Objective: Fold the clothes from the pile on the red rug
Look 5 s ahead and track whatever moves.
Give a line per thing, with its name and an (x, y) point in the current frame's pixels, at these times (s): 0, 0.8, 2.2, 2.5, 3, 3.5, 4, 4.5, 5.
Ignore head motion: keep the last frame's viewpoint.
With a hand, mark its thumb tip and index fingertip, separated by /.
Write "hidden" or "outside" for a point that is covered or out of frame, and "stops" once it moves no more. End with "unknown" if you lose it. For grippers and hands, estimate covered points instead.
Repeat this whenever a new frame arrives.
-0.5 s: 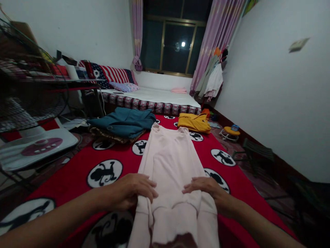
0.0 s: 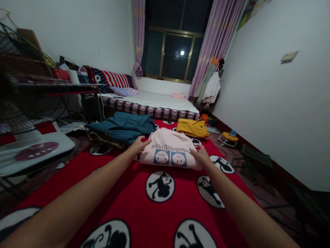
pale pink printed sweatshirt: (170, 148) (170, 154) (168, 154) (170, 156) (169, 154) (184, 107) (176, 155) (174, 153) (173, 155)
left hand: (154, 139)/(149, 137) (175, 149)/(177, 141) (153, 137)/(155, 137) (169, 144)/(168, 138) (155, 140)/(148, 133) (160, 104)/(158, 96) (159, 156)/(165, 155) (173, 170)/(175, 162) (152, 155)/(148, 149)

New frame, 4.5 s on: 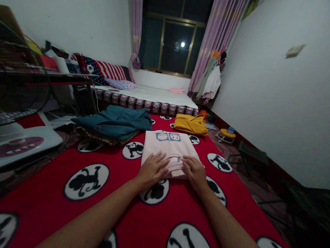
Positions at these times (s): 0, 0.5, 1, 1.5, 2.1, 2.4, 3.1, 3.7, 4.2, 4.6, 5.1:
pale pink printed sweatshirt: (170, 151) (169, 153) (170, 153) (174, 149) (177, 148) (197, 142) (188, 117) (189, 121) stops
left hand: (168, 170)/(171, 161) (146, 153)/(143, 146) (147, 157)/(143, 147) (173, 171)/(174, 156) (168, 157)/(173, 154) (165, 143)/(164, 136) (171, 149)/(170, 143) (171, 149)/(170, 143) (170, 147)/(166, 141) (168, 132)/(163, 126) (168, 131)/(164, 126)
right hand: (184, 163)/(180, 160) (198, 158)/(198, 154) (194, 156)/(202, 155) (181, 146)/(183, 145) (177, 150)/(179, 149) (202, 139)/(202, 138) (192, 120)/(192, 117) (195, 128)/(191, 123) (177, 125)/(179, 120) (182, 118)/(185, 119) (185, 123)/(190, 117)

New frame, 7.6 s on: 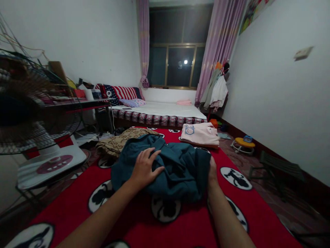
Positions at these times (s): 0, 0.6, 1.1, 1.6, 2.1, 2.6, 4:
teal jacket: (164, 167) (162, 168) (170, 192) (179, 200) (188, 188) (179, 186) (170, 197)
left hand: (164, 170)/(162, 156) (155, 179)/(155, 171) (158, 188)/(153, 182) (161, 192)/(157, 183) (154, 148)/(153, 145) (162, 184)/(160, 171) (155, 154)/(150, 147)
right hand: (206, 150)/(204, 148) (178, 170)/(182, 164) (173, 199)/(173, 200) (190, 178)/(192, 168) (212, 153)/(214, 152) (201, 182)/(203, 169) (191, 151)/(204, 152)

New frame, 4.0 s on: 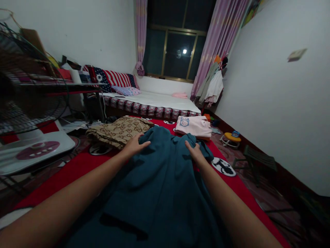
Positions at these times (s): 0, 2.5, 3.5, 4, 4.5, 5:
teal jacket: (162, 183) (166, 186) (161, 190) (165, 184) (165, 185) (169, 185)
left hand: (150, 142)/(145, 135) (128, 176)/(129, 162) (98, 206)/(118, 192) (172, 169)/(168, 155) stops

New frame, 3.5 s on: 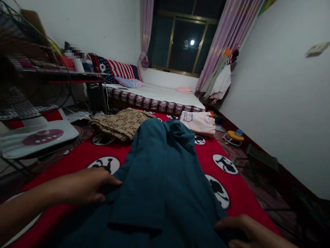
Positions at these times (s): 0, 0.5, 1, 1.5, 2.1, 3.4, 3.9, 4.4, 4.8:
teal jacket: (162, 183) (166, 177) (166, 177) (170, 178) (166, 174) (154, 166) (154, 162) (156, 169) (158, 169)
left hand: (101, 193)/(120, 181) (174, 162)/(170, 149) (174, 162)/(170, 150) (175, 162)/(171, 150) (161, 155)/(168, 150) (151, 126)/(152, 117) (149, 115)/(149, 113) (151, 157)/(150, 143) (143, 150)/(146, 146)

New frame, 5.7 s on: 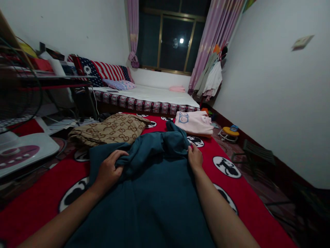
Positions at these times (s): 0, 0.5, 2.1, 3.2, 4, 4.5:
teal jacket: (152, 186) (150, 182) (159, 184) (161, 190) (157, 197) (156, 194)
right hand: (189, 147)/(189, 142) (184, 131)/(186, 131) (216, 146)/(212, 143) (195, 168)/(194, 160) stops

